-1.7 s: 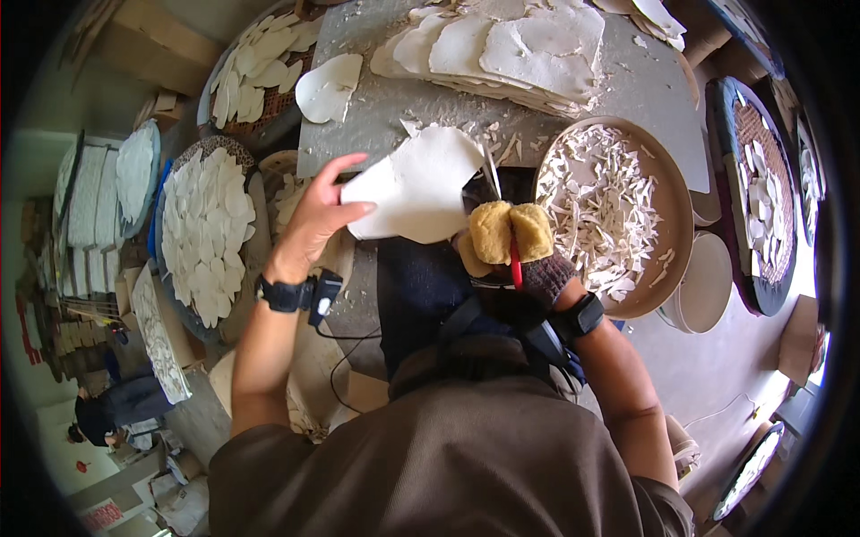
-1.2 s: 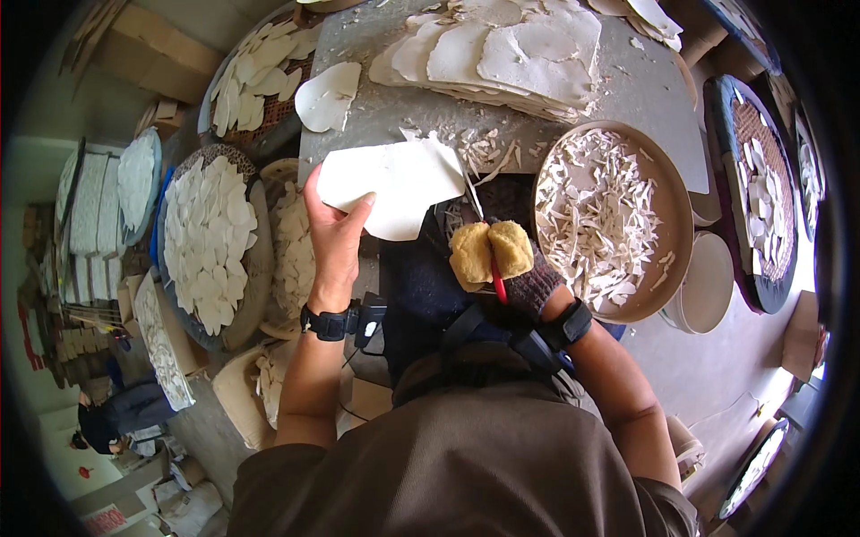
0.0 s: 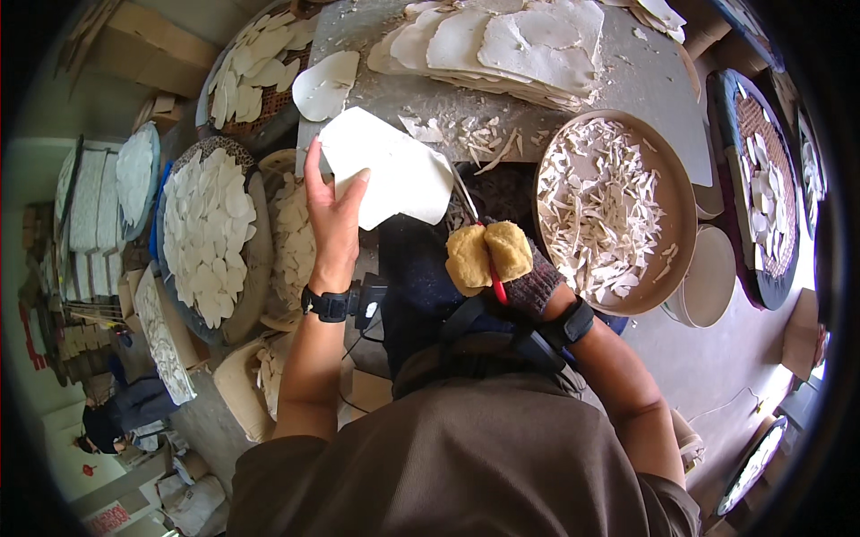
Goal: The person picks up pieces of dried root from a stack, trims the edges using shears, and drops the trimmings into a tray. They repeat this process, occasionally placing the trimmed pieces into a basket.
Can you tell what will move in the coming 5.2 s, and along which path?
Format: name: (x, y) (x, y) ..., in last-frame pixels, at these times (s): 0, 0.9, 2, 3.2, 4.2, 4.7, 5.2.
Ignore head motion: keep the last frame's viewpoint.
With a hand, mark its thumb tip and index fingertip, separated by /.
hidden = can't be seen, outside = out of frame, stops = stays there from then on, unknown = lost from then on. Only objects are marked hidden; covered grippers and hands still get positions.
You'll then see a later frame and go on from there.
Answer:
red shears with yellow padded handles: (482, 238) (511, 233) (500, 269) (517, 245) (540, 242) stops
angular white dried root slice: (387, 166) (392, 203) hidden hidden hidden hidden hidden
left hand: (360, 172)/(316, 143) (370, 198)/(358, 144) (421, 137)/(424, 132) (296, 324)/(298, 315) (456, 227)/(455, 217) (456, 233)/(454, 223) (459, 235)/(456, 226)
right hand: (488, 238)/(462, 240) (512, 247)/(496, 240) (495, 284)/(487, 272) (433, 211)/(422, 230) (387, 206)/(373, 221) (384, 211)/(370, 226) (402, 237)/(388, 252)

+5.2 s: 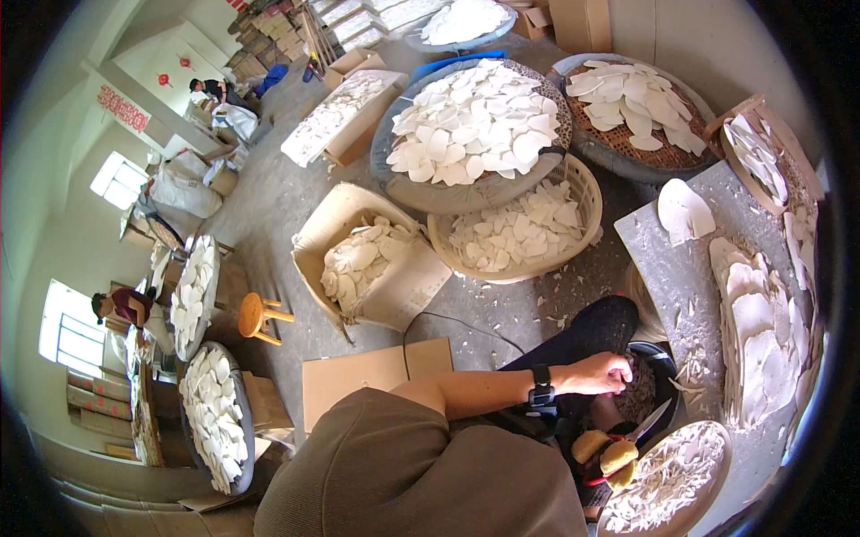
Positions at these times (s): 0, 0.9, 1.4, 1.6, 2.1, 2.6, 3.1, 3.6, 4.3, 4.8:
red shears with yellow padded handles: (621, 446) (619, 444) (620, 445) (620, 446) (619, 443) (600, 444) (650, 453) (694, 430) (692, 421) (699, 422)
broad rough-edged dried root slice: (773, 357) (773, 357) (773, 357) (773, 357) (773, 357) (773, 357) (773, 357) (773, 357) (773, 357) (763, 374)
left hand: (622, 390)/(626, 382) (619, 390)/(624, 384) (620, 392)/(624, 385) (619, 393)/(623, 385) (616, 393)/(621, 387) (625, 363)/(632, 358) (656, 373)/(660, 368) (685, 359)/(688, 356) (756, 329)/(755, 322) (755, 332)/(754, 325)
right hand: (587, 332)/(569, 326) (574, 359)/(556, 352) (567, 378)/(549, 372) (563, 386)/(545, 380) (557, 388)/(539, 383) (566, 447)/(588, 431) (629, 460)/(630, 449) (669, 434)/(690, 411) (661, 427)/(680, 411) (667, 434)/(687, 413)

